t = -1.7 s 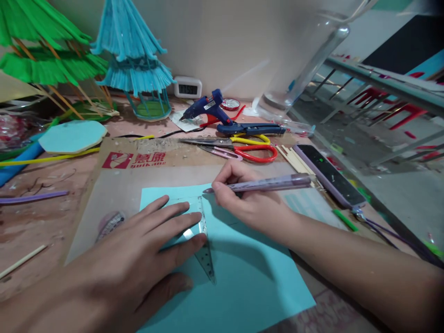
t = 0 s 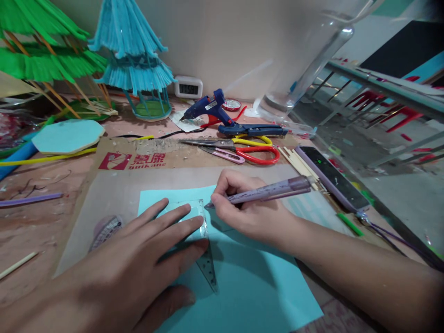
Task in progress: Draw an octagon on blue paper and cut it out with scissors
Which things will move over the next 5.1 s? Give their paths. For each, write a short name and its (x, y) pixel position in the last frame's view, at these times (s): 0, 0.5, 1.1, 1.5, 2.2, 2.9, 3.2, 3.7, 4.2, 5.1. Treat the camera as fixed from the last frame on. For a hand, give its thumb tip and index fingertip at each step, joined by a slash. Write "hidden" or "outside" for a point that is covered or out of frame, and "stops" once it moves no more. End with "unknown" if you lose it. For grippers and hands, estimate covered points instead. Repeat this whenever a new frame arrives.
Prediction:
purple pen: (259, 193) (265, 204) (268, 213) (269, 221) (260, 212) (268, 222) (268, 227) (270, 235) stops
left hand: (185, 278)/(208, 249) (186, 279)/(208, 246) (182, 283)/(207, 247) (187, 265)/(205, 252) (181, 269)/(206, 255) (181, 278)/(204, 264) (186, 285)/(201, 266) (180, 283)/(202, 267) (182, 283)/(202, 265) (178, 284)/(197, 269)
right hand: (214, 199)/(221, 205) (215, 217)/(225, 221) (217, 236)/(228, 236) (220, 251)/(235, 247) (218, 243)/(233, 244) (222, 253)/(233, 259) (219, 260)/(235, 266) (213, 287)/(243, 276) (214, 285)/(244, 278) (218, 285)/(245, 283)

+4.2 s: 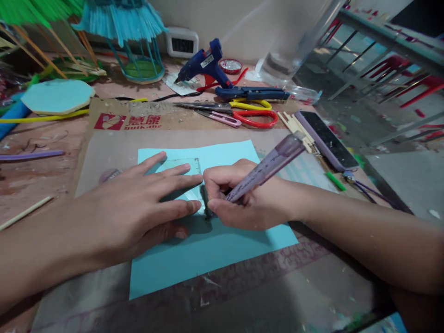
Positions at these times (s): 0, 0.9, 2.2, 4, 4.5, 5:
purple pen: (258, 172) (258, 174) (249, 131) (214, 185) (223, 170) (220, 151)
clear triangle ruler: (195, 187) (195, 187) (182, 211) (173, 177) (179, 177) hidden
clear protractor: (111, 178) (111, 178) hidden (138, 234) (155, 231) (172, 228)
left hand: (180, 218)/(198, 209) (178, 221)/(194, 213) (178, 216)/(184, 194) (145, 199)/(160, 196) unknown
right hand: (206, 212)/(232, 207) (211, 215)/(233, 210) (212, 141)/(222, 148) (205, 177)/(197, 179) (202, 180)/(200, 164) (208, 147)/(202, 142)

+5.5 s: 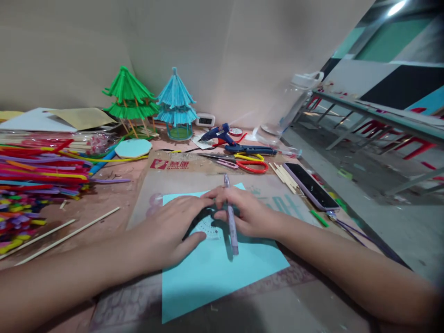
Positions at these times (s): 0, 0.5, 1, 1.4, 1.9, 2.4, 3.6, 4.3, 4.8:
clear protractor: (207, 228) (205, 230) (208, 217) (207, 215) (202, 217) (202, 215) (202, 216) (206, 215) (203, 214)
left hand: (201, 233)/(212, 209) (202, 237)/(207, 217) (199, 235)/(211, 213) (194, 224)/(210, 210) (193, 223)/(203, 213) (194, 222)/(203, 215) (192, 222)/(205, 216) (196, 219)/(204, 221) (183, 239)/(205, 229)
right hand: (216, 213)/(220, 209) (208, 237)/(214, 214) (214, 224)/(212, 215) (218, 220)/(215, 219) (219, 223)/(215, 221) (228, 222)/(215, 219) (227, 222)/(214, 220) (227, 221)/(213, 219) (218, 218)/(218, 216)

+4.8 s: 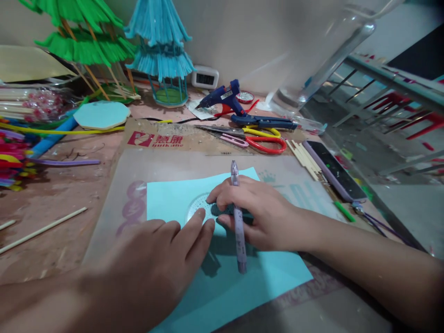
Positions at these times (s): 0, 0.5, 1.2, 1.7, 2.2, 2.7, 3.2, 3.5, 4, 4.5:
purple pen: (238, 216) (245, 214) (221, 178) (234, 169) stops
clear protractor: (203, 210) (187, 224) (185, 218) (187, 215) stops
left hand: (174, 246)/(205, 228) (219, 244)/(220, 217) (243, 244)/(231, 215) (245, 241)/(233, 220) stops
right hand: (223, 218)/(223, 215) (222, 210)/(229, 211) (175, 181)/(176, 191) (179, 188)/(203, 190) stops

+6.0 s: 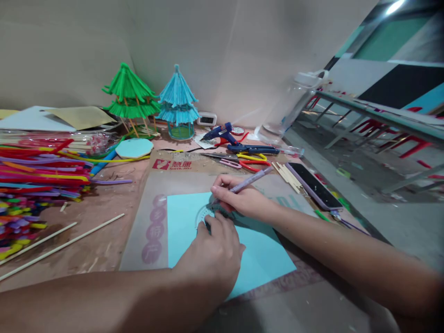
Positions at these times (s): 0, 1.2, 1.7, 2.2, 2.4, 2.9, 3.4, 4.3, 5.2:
purple pen: (244, 184) (253, 188) (259, 187) (276, 176) (268, 176) (261, 181) (262, 180) (262, 181) (262, 197)
clear triangle ruler: hidden hidden hidden hidden (217, 228) (211, 231) stops
clear protractor: (205, 217) hidden hidden hidden (144, 187) stops
left hand: (238, 239)/(227, 218) (196, 169)/(195, 160) (218, 181)/(221, 172) (186, 180)/(201, 166) (191, 235)/(206, 222) (190, 268)/(211, 246) (186, 263)/(207, 247) (189, 262)/(213, 241) (190, 260)/(209, 243)
right hand: (208, 188)/(216, 197) (220, 181)/(223, 192) (225, 177)/(226, 189) (250, 156)/(245, 169) (241, 158)/(239, 169) (229, 166)/(229, 176) (228, 167)/(228, 178) (225, 169)/(226, 180) (215, 193)/(218, 195)

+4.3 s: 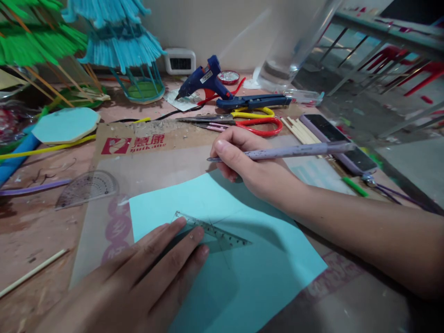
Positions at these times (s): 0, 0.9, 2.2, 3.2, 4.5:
purple pen: (281, 153) (287, 185) (284, 182) (286, 180) (272, 195)
left hand: (175, 291)/(207, 254) (174, 292)/(202, 257) (179, 291)/(209, 253) (171, 280)/(202, 259) (180, 287)/(203, 257)
right hand: (212, 140)/(216, 158) (199, 187)/(206, 188) (199, 186)/(204, 187) (200, 191)/(209, 189) (201, 201)/(192, 192)

